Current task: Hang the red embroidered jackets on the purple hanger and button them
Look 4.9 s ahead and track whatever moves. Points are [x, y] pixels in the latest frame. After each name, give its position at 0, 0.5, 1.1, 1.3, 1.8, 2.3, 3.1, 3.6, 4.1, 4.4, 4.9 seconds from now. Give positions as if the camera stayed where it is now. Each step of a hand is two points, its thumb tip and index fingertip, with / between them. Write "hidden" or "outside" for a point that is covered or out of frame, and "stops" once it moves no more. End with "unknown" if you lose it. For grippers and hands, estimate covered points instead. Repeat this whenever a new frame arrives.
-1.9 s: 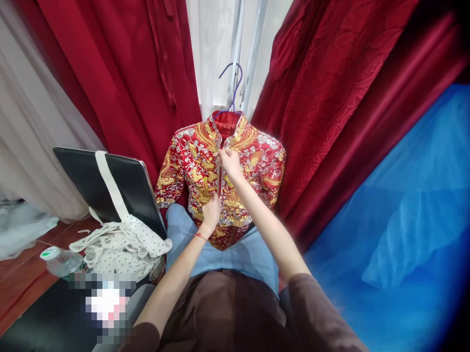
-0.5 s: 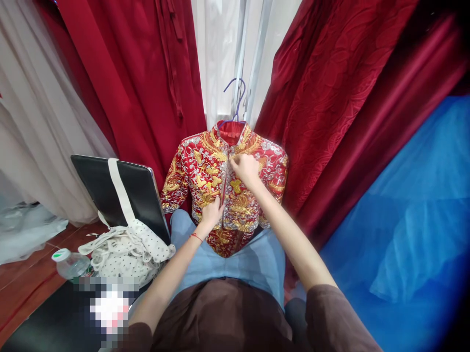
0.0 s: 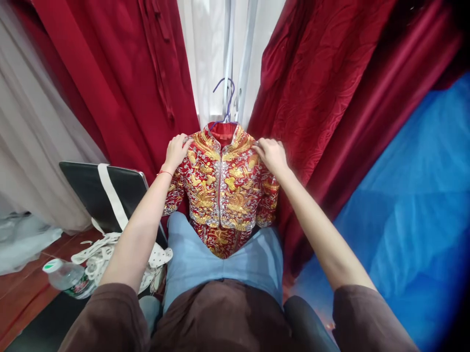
left hand: [192, 139]/[189, 140] [189, 134]/[182, 145] [209, 135]/[209, 123] [209, 137]/[210, 134] [208, 141]/[208, 141] [210, 138]/[205, 138] [211, 126]/[205, 137] [210, 131]/[203, 134] [226, 144]/[218, 141] [226, 142]/[215, 144] [226, 147]/[214, 150]
right hand: [254, 145]/[256, 146] [251, 139]/[260, 149] [233, 142]/[233, 128] [234, 145]/[234, 136] [213, 145]/[212, 143] [225, 141]/[231, 140] [235, 138]/[239, 131] [241, 137]/[247, 125] [218, 160]/[218, 159] [218, 152]/[217, 156] [220, 154]/[218, 161]

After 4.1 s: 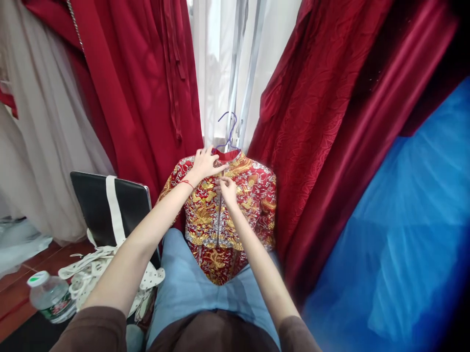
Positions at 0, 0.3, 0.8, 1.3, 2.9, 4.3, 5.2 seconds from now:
red and gold embroidered jacket: [220, 202] [220, 202] [219, 203] [220, 203] [221, 200] [230, 199] [236, 201]
left hand: [227, 165]/[220, 161] [227, 163]/[217, 164] [228, 168]/[216, 169] [226, 168]/[216, 169] [189, 212]/[179, 196] [191, 166]/[183, 156] [189, 148]/[192, 156]
right hand: [219, 179]/[219, 178] [219, 172]/[219, 175] [222, 174]/[219, 180] [221, 200]/[219, 206] [227, 241]/[228, 247] [237, 166]/[248, 169] [243, 161]/[249, 169]

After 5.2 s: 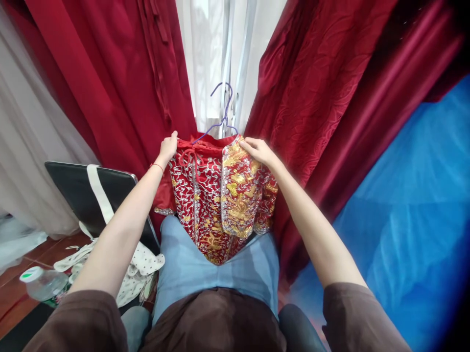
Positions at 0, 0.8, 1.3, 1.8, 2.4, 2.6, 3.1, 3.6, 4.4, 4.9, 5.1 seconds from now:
red and gold embroidered jacket: [234, 186] [261, 197] [304, 252] [313, 250] [217, 230] [203, 212] [198, 215] [196, 192] [213, 217] [196, 201] [204, 175]
left hand: [179, 130]/[184, 140] [200, 139]/[192, 139] [198, 135]/[193, 139] [211, 141]/[208, 139] [206, 180]/[207, 175] [194, 164]/[194, 158] [170, 171]/[168, 171] [181, 122]/[180, 130] unknown
right hand: [240, 141]/[246, 150] [285, 156]/[291, 165] [330, 238]/[332, 251] [329, 206]/[296, 195] [221, 182]/[213, 182] [222, 201]/[238, 182] [218, 189]/[219, 175] [203, 201]/[211, 203] [201, 114]/[202, 115] [197, 133]/[207, 105] [209, 112]/[214, 104]

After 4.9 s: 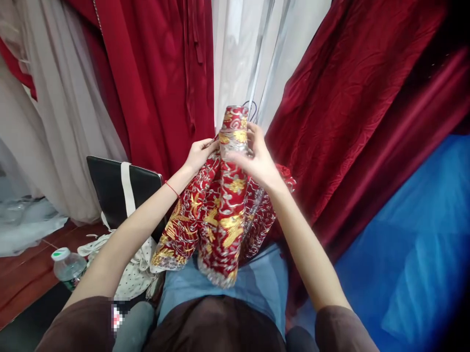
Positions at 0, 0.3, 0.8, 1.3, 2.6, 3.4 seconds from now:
red and gold embroidered jacket: [214, 205] [223, 182] [212, 166] [137, 184] [127, 190] [127, 190]
left hand: [224, 140]/[223, 146] [222, 165]/[217, 139] [185, 147]/[188, 144] unknown
right hand: [230, 145]/[240, 122] [240, 127]/[244, 121] [222, 124]/[224, 116] [150, 196]/[136, 174] [223, 172]/[224, 165] [269, 170]/[272, 165]

